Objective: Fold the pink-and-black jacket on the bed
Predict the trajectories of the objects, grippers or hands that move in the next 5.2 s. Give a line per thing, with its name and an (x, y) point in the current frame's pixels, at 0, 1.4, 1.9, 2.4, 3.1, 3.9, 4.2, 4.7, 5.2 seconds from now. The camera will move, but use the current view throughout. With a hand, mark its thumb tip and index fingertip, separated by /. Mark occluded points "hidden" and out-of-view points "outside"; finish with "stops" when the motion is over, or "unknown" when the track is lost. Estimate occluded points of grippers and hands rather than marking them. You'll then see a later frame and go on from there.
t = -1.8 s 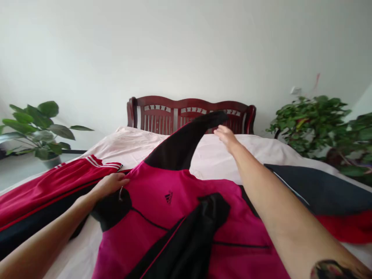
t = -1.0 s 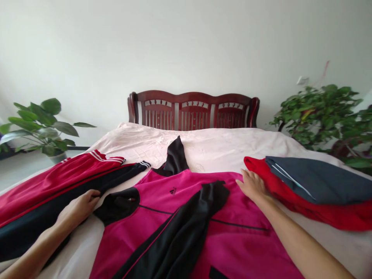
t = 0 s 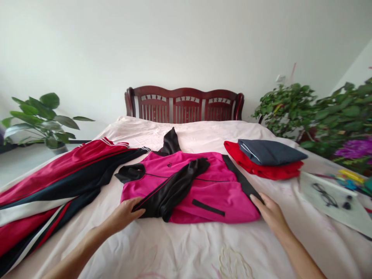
left hand: (145, 209)/(146, 204) (127, 209)/(137, 206) (147, 218)/(147, 201) (125, 249)/(131, 228) unknown
right hand: (251, 194)/(250, 193) (197, 169)/(194, 164) (186, 179)/(191, 174) (178, 204)/(169, 197) (204, 221)/(203, 218) (198, 242)/(194, 232) (210, 231)/(207, 229) (254, 197)/(256, 190) (266, 205)/(260, 201)

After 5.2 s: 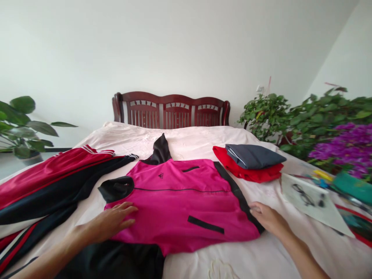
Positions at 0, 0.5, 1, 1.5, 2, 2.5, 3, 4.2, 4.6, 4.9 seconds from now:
pink-and-black jacket: (177, 198) (177, 195) (170, 189) (169, 190) (170, 187) (170, 189) (171, 190) (170, 191) (169, 190) (170, 185)
right hand: (253, 208)/(248, 205) (213, 161)/(212, 158) (203, 155)/(204, 155) (204, 182)/(203, 174) (207, 200)/(205, 188) (235, 194)/(237, 191) (239, 191)/(236, 184) (240, 213)/(224, 205) (239, 207)/(226, 201) (230, 186)/(220, 183)

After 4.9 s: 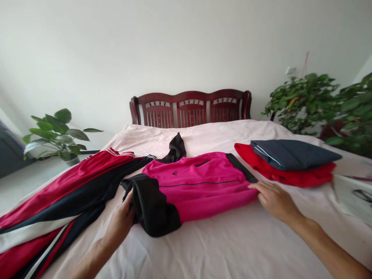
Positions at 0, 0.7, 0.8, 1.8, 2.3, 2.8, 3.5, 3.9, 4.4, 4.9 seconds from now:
left hand: (134, 202)/(136, 186) (149, 182)/(149, 172) (149, 183)/(149, 172) (117, 167)/(119, 166) (159, 169)/(161, 155) (142, 200)/(143, 194) (146, 199)/(144, 195) (142, 201)/(145, 198) (138, 205)/(142, 203) (136, 210)/(141, 209)
right hand: (262, 192)/(249, 187) (241, 176)/(234, 177) (241, 176)/(234, 176) (182, 198)/(176, 186) unknown

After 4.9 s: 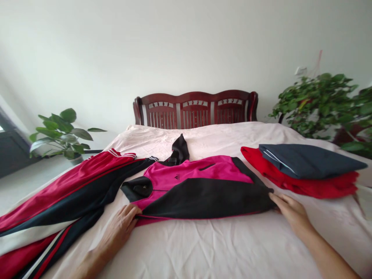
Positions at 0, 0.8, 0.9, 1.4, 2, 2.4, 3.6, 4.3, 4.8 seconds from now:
pink-and-black jacket: (196, 191) (196, 194) (197, 193) (197, 191) (194, 210) (191, 208) (191, 202) stops
left hand: (135, 216)/(141, 215) (129, 228)/(140, 225) (130, 230)/(141, 214) (130, 217)/(142, 213) (144, 223)/(156, 219) (178, 231)/(185, 207) (167, 160)/(167, 162) (169, 181)/(174, 180) (161, 164)/(165, 163)

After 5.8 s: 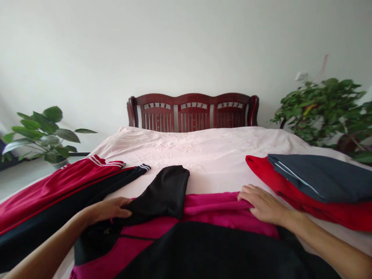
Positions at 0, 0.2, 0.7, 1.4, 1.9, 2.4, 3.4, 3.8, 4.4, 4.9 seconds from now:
pink-and-black jacket: (189, 236) (189, 236) (188, 236) (186, 232) (185, 233) (189, 235) (192, 245) stops
left hand: (134, 217)/(139, 215) (143, 206)/(144, 210) (151, 194)/(155, 195) (156, 188)/(166, 174) (153, 179)/(157, 173) (185, 228)/(188, 207) (139, 205)/(150, 193) (136, 205)/(142, 205) (138, 212)/(139, 219) (169, 239)/(177, 225)
right hand: (258, 208)/(242, 204) (246, 208)/(230, 199) (225, 205)/(217, 201) (199, 173)/(195, 182) (202, 181)/(200, 161) (243, 202)/(227, 191) (260, 204)/(244, 200) (256, 201)/(244, 196) (259, 205)/(242, 197) (258, 206)/(242, 197)

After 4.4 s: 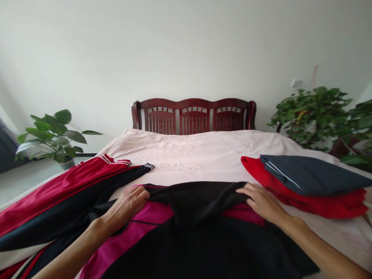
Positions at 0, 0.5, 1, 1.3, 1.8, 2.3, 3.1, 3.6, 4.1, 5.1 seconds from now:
left hand: (146, 201)/(147, 206) (172, 221)/(179, 211) (172, 208)/(171, 204) (163, 215)/(163, 197) (152, 217)/(150, 201) (152, 216)/(150, 200) unknown
right hand: (249, 197)/(236, 192) (248, 198)/(235, 191) (257, 179)/(245, 173) (230, 198)/(227, 185) (231, 200)/(228, 188) (231, 198)/(228, 187) (231, 198)/(229, 187) (231, 198)/(229, 186) (231, 198)/(229, 187) (250, 220)/(253, 217)

